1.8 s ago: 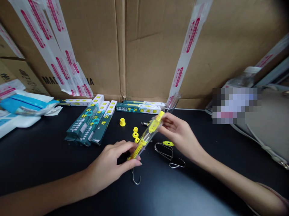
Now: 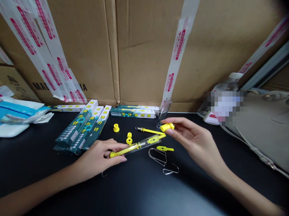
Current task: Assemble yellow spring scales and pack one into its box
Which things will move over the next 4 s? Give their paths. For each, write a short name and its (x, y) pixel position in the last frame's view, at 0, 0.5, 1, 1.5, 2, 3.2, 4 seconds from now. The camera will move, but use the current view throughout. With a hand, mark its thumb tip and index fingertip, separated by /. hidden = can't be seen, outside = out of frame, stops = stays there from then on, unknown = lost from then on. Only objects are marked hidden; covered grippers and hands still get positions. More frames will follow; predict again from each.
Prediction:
yellow flanged end cap: (168, 127) (167, 127) (169, 130) (166, 132) (168, 131) (162, 131) (160, 134)
right hand: (167, 128)/(165, 122) (167, 128)/(162, 120) (168, 130)/(164, 123) (166, 132)/(161, 126) (167, 131)/(160, 123) (165, 130)/(158, 123) (162, 133)/(158, 129)

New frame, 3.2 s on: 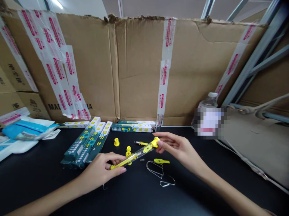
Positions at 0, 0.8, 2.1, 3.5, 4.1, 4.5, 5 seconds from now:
yellow flanged end cap: (155, 143) (154, 145) (154, 146) (154, 146) (154, 145) (153, 145) (151, 149)
right hand: (157, 142)/(153, 136) (156, 145)/(153, 142) (156, 143)/(154, 143) (155, 149)/(154, 143) (156, 147)/(153, 140) (156, 146)/(153, 138) (153, 151)/(150, 146)

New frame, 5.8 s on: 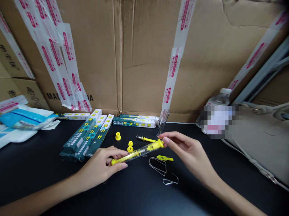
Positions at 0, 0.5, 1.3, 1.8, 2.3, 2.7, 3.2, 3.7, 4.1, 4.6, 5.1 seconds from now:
clear tube spring scale with yellow parts and hook: (137, 153) (135, 148) (131, 143) (133, 145) (136, 149) stops
yellow flanged end cap: (158, 145) (155, 136) (149, 128) (152, 132) (155, 139) stops
small yellow round nut: (131, 143) (131, 143) (147, 136) (159, 131) (162, 137) stops
left hand: (127, 164)/(131, 157) (126, 160)/(129, 155) (125, 157)/(128, 151) (126, 157)/(129, 152) (126, 159)/(129, 154) stops
right hand: (163, 139)/(159, 138) (167, 135)/(161, 134) (132, 144)/(129, 149) (160, 133)/(155, 129) (163, 138)/(159, 133) (164, 140)/(159, 136) (162, 141)/(157, 135) (164, 139)/(157, 135) (163, 140)/(158, 135) (163, 141)/(159, 137) (162, 139)/(158, 133)

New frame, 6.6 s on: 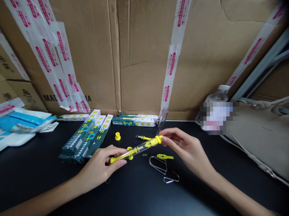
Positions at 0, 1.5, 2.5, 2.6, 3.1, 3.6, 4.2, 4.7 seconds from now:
right hand: (163, 139)/(160, 135) (164, 141)/(161, 136) (163, 139)/(158, 134) (163, 139)/(158, 135) (158, 144)/(156, 133) stops

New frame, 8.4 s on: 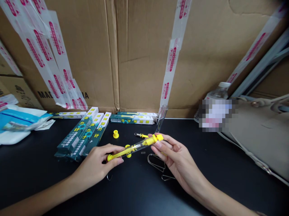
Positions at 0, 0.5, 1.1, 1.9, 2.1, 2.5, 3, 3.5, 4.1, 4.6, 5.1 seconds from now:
right hand: (157, 142)/(156, 136) (157, 142)/(155, 132) (156, 142)/(155, 133) (156, 145)/(160, 144) (156, 144)/(158, 136) (156, 145)/(155, 137) (156, 143)/(156, 132) (155, 144)/(156, 130) (154, 144)/(153, 139) (155, 141)/(153, 134) (156, 142)/(160, 139)

